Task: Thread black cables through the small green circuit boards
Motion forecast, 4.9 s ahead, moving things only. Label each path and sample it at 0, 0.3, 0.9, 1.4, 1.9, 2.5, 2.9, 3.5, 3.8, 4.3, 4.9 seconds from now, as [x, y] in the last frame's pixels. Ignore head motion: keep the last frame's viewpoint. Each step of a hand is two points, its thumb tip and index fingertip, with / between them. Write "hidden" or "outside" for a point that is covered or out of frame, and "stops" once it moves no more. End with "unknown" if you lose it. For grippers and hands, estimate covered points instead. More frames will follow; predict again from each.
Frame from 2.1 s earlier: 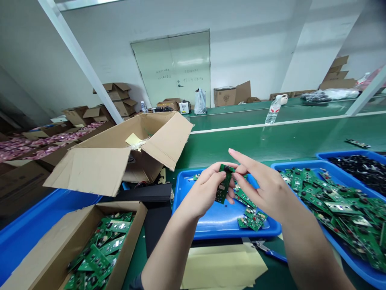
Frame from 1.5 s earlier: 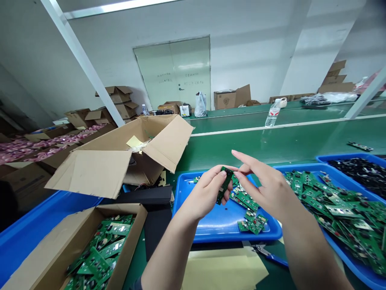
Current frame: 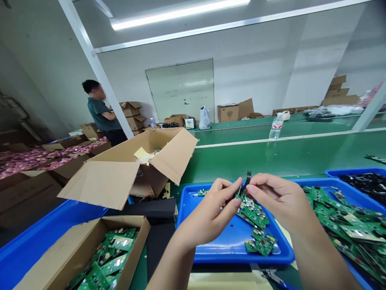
small green circuit board: [239, 193] [235, 191] [224, 187] [221, 182] [225, 185] [235, 197] [237, 198] [227, 196] [202, 172] [230, 201] [237, 198]
thin black strip: [248, 177] [249, 172] [242, 195] [269, 243] [261, 244] [277, 240] [267, 219] [253, 203] [251, 197] [247, 186] [260, 185]
left hand: [240, 202]/[247, 177] [240, 199]/[245, 175] [232, 192]/[233, 170] [226, 188]/[229, 167] [230, 191]/[228, 178] [241, 216]/[238, 189] [242, 210]/[246, 186] [235, 203]/[235, 193] [203, 183]/[205, 170] [224, 205]/[240, 196] [237, 207]/[246, 192]
right hand: [246, 186]/[245, 191] [246, 189]/[245, 197] [249, 203]/[230, 211] [279, 207]/[261, 200] [237, 201]/[241, 214] [236, 200]/[243, 209] [246, 188]/[241, 191] [247, 187]/[236, 182] [303, 205]/[301, 193] [260, 222]/[251, 215] [251, 196]/[251, 208]

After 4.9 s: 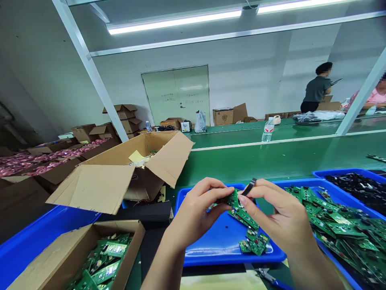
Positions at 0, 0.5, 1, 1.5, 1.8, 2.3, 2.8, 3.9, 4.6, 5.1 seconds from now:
small green circuit board: [230, 198] [220, 189] [224, 197] [230, 194] [230, 196] [227, 195] hidden [217, 190] [218, 188] [334, 210]
thin black strip: [251, 185] [249, 208] [251, 237] [245, 229] [254, 246] [240, 221] hidden [236, 192] [231, 183] hidden
left hand: [230, 207]/[238, 192] [221, 195]/[224, 181] [222, 199]/[225, 191] [228, 201]/[231, 187] [232, 210]/[235, 187] [228, 201]/[243, 187] [230, 196]/[236, 186] [212, 180]/[216, 170] [219, 181]/[223, 177] [213, 182]/[215, 185]
right hand: [242, 195]/[243, 207] [229, 223]/[221, 229] [244, 188]/[237, 195] [235, 206]/[240, 215] [234, 204]/[238, 214] [231, 199]/[234, 207] [231, 192]/[230, 197] [221, 196]/[233, 194] [219, 190]/[230, 183] [310, 192]/[313, 189]

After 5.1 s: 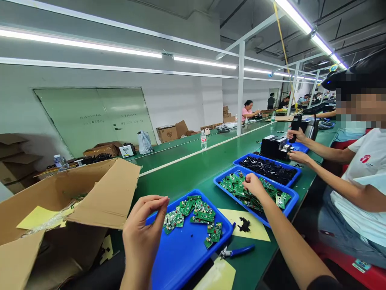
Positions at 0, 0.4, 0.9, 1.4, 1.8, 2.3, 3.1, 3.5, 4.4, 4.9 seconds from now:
small green circuit board: hidden hidden [205, 214] [167, 206] [160, 210] [172, 212] [167, 209] [156, 206] [180, 207] [182, 206]
thin black strip: hidden hidden hidden [180, 199] [176, 199] [186, 229] [190, 229] [209, 224] [205, 225] [199, 213]
left hand: [167, 203]/[169, 204] [165, 208]/[169, 211] [166, 208]/[170, 208] [166, 199]/[176, 194] [173, 202]/[172, 206] [188, 209]/[183, 218] [182, 202]/[180, 209] [167, 198]/[170, 198] [181, 203]/[184, 221] [182, 201]/[183, 224]
right hand: [235, 180]/[236, 178] [225, 199]/[226, 194] [200, 219]/[201, 214] [175, 210]/[178, 201] [179, 204]/[176, 203] [199, 202]/[189, 208] [185, 207]/[187, 215] [191, 206]/[198, 216] [186, 208]/[194, 217] [190, 198]/[194, 202]

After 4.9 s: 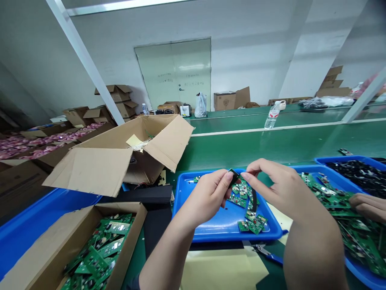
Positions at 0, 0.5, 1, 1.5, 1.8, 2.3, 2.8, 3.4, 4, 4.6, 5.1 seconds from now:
small green circuit board: [232, 177] [225, 168] [223, 165] [225, 167] [228, 168] [238, 172] [231, 171] [225, 170] [229, 173] [232, 181] [236, 197]
thin black strip: [253, 196] [256, 146] [247, 145] [245, 160] [243, 162] [257, 159] [251, 157] [259, 199] [278, 206] [265, 215] [248, 176]
left hand: [234, 172]/[229, 196] [227, 166]/[230, 186] [224, 168]/[232, 161] [226, 171]/[233, 159] [227, 174]/[234, 161] [237, 177]/[242, 165] [234, 176]/[239, 156] [234, 180]/[235, 157] [238, 182]/[239, 161] [239, 200]/[240, 171] [241, 209]/[249, 175]
right hand: [245, 174]/[247, 179] [276, 167]/[275, 160] [250, 164]/[253, 153] [252, 161]/[251, 161] [260, 173]/[253, 178] [247, 172]/[245, 179] [240, 171]/[237, 175] [246, 172]/[235, 189] [252, 182]/[250, 205] [234, 193]/[239, 216] [246, 174]/[242, 181]

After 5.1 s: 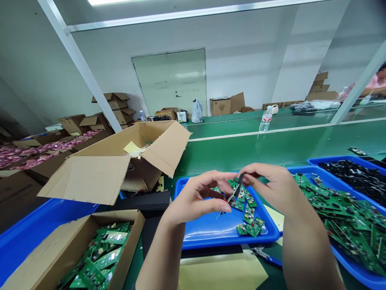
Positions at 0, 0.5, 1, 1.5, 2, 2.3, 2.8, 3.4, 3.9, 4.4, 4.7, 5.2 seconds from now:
small green circuit board: [230, 199] [222, 186] [220, 183] [234, 196] [223, 172] [227, 176] [224, 175] [223, 174] [227, 178] [224, 188] [225, 191] [226, 193]
thin black strip: [241, 179] [243, 177] [233, 174] [243, 170] [238, 156] [248, 164] [250, 182] [238, 194] [243, 199] [226, 173] [225, 179] [226, 184]
left hand: [235, 210]/[240, 178] [225, 184]/[231, 168] [223, 182]/[228, 168] [240, 202]/[237, 181] [231, 182]/[226, 168] [230, 184]/[232, 169] [230, 182]/[228, 168] [227, 182]/[228, 167] [233, 191]/[231, 172] [223, 179]/[231, 167] [224, 180]/[230, 171] [224, 180]/[230, 174]
right hand: [240, 177]/[237, 184] [244, 184]/[245, 196] [235, 180]/[243, 198] [245, 164]/[239, 171] [261, 164]/[256, 159] [237, 175]/[235, 176] [240, 180]/[229, 180] [232, 181]/[233, 190] [231, 180]/[233, 188] [227, 179]/[228, 183] stops

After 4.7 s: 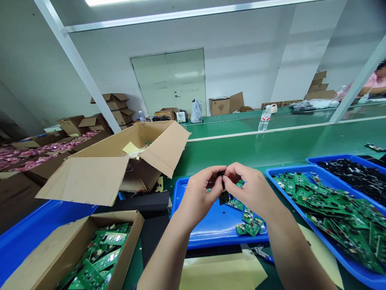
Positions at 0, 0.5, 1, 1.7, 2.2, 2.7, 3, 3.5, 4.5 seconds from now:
small green circuit board: [224, 191] [224, 193] [215, 185] [229, 189] hidden hidden hidden hidden hidden
thin black strip: [223, 179] [224, 184] [255, 149] [230, 143] [335, 183] [293, 225] hidden hidden hidden
yellow backing sheet with black strips: [220, 269] [220, 269] [220, 269] [220, 269] [220, 269] [220, 269] [220, 269] [220, 269] outside
left hand: [222, 180]/[228, 171] [223, 180]/[228, 174] [211, 175]/[214, 167] [229, 178]/[231, 168] [238, 203]/[239, 187] [233, 202]/[235, 188] [234, 209]/[236, 194] [181, 255]/[180, 247] outside/[179, 258]
right hand: [225, 178]/[226, 183] [226, 179]/[225, 185] [262, 152]/[261, 149] [230, 181]/[235, 148] [312, 188]/[316, 182] [289, 228]/[290, 224] [295, 234]/[299, 231] [295, 260]/[284, 248] [182, 279]/[179, 280]

